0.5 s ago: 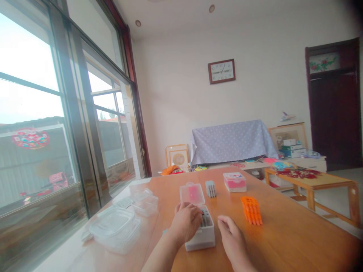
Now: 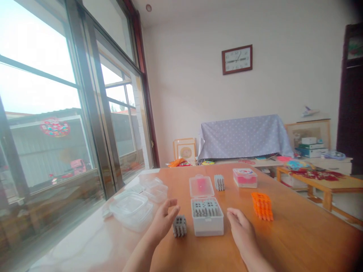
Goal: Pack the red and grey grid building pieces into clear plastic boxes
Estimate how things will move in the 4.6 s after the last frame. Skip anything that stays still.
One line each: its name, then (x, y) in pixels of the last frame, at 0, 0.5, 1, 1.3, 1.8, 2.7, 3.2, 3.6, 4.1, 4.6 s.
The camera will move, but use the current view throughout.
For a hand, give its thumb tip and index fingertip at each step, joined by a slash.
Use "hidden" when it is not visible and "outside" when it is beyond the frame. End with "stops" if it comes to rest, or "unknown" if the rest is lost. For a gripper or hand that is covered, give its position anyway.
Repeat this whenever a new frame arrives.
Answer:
stack of grey grid pieces: (180, 227) (178, 226) (177, 227) (177, 224) (172, 229) (179, 227) (180, 226) (180, 226) (177, 229) (179, 229)
grey grid piece: hidden hidden hidden hidden (179, 216) (201, 213) hidden hidden hidden hidden
grey grid piece: hidden hidden hidden hidden hidden hidden hidden hidden (182, 222) (198, 210)
left hand: (179, 207)/(178, 203) (183, 234)/(179, 215) (180, 231)/(177, 218) (175, 230)/(171, 215) (178, 233)/(174, 212) (179, 232)/(174, 216) (179, 235)/(177, 219) (178, 237)/(176, 220) (181, 235)/(180, 214) (171, 226)/(167, 212)
right hand: (229, 214)/(228, 211) (229, 214)/(229, 212) (231, 214)/(230, 212) (227, 209)/(227, 205) (183, 215)/(179, 210) (203, 214)/(202, 217) (199, 214)/(203, 224) (197, 212)/(202, 222) (188, 210)/(184, 205) (201, 207)/(199, 210)

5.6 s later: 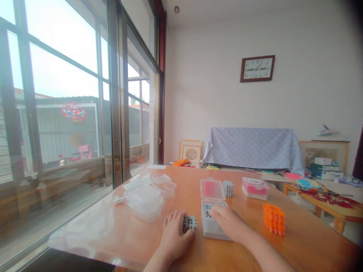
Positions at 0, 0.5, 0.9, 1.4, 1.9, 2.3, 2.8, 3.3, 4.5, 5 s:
grey grid piece: hidden (192, 216) (194, 209) (212, 211) hidden hidden hidden hidden hidden hidden
grey grid piece: hidden hidden hidden hidden hidden hidden (192, 218) (200, 208) (213, 213) (216, 213)
left hand: (191, 232)/(189, 218) (189, 229)/(188, 211) (190, 228)/(180, 204) (191, 230)/(185, 212) (191, 232)/(189, 218) (189, 234)/(190, 222) (190, 231)/(190, 213) (190, 227)/(180, 203) (188, 224)/(184, 210) (182, 221)/(182, 212)
right hand: (211, 211)/(218, 222) (206, 207)/(201, 206) (202, 209)/(197, 208) (214, 212)/(211, 213) (212, 211)/(213, 219) (211, 211)/(215, 222) (210, 205)/(206, 207) (205, 207)/(201, 207) (217, 213)/(211, 215) (223, 212)/(217, 213)

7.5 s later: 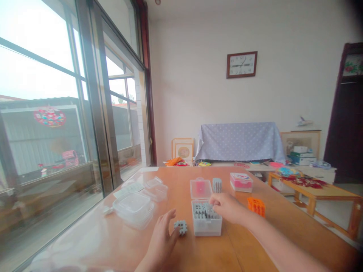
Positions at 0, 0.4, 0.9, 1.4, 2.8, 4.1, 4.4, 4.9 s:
left hand: (176, 228)/(175, 213) (180, 233)/(177, 216) (179, 234)/(179, 219) (178, 234)/(179, 220) (178, 236)/(181, 220) (179, 237)/(179, 221) (177, 238)/(180, 222) (176, 237)/(180, 223)
right hand: (218, 208)/(213, 207) (218, 213)/(213, 214) (217, 214)/(214, 219) (220, 224)/(212, 220) (193, 227)/(184, 218) (219, 211)/(214, 214) (220, 213)/(214, 216) (220, 214)/(213, 215)

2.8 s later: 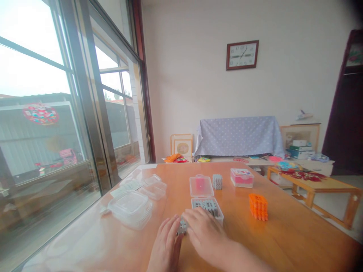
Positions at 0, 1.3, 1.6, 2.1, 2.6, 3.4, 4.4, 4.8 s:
grey grid piece: hidden hidden hidden hidden hidden hidden (195, 210) (210, 211)
left hand: (177, 237)/(181, 221) (178, 238)/(179, 221) (176, 240)/(179, 222) (175, 239)/(179, 223) (175, 238)/(179, 223) (175, 236)/(177, 220) (177, 234)/(171, 214) (174, 230)/(172, 216)
right hand: (193, 229)/(183, 220) (220, 210)/(215, 213) (221, 212)/(215, 215) (221, 213)/(214, 214) (222, 225)/(216, 221) (221, 224)/(214, 218) (203, 211)/(198, 210) (218, 211)/(214, 210)

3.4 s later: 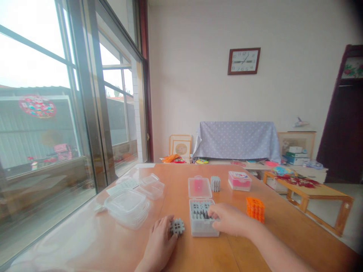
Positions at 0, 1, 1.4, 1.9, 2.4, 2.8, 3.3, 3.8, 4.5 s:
grey grid piece: hidden (193, 211) (208, 212) (208, 214) hidden hidden hidden hidden hidden
left hand: (172, 236)/(174, 220) (174, 234)/(169, 214) (171, 230)/(169, 216) (172, 230)/(171, 220) (172, 230)/(173, 222) (173, 229)/(175, 226) (174, 229)/(176, 231) (174, 229)/(176, 232) (171, 240)/(176, 222)
right hand: (219, 225)/(212, 219) (201, 212)/(196, 211) (216, 212)/(212, 211) (218, 214)/(213, 214) unknown

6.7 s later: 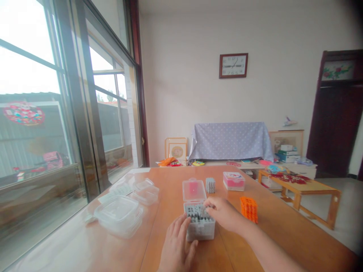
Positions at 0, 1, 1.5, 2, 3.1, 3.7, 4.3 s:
left hand: (191, 241)/(191, 220) (191, 243)/(191, 221) (192, 242)/(191, 220) (188, 236)/(188, 220) (189, 236)/(186, 217) (187, 235)/(188, 219) (188, 231)/(190, 218)
right hand: (209, 210)/(205, 211) (210, 215)/(204, 219) (207, 204)/(204, 206) (210, 185)/(206, 184) (210, 225)/(208, 211) (209, 227)/(208, 211) (211, 225)/(209, 211)

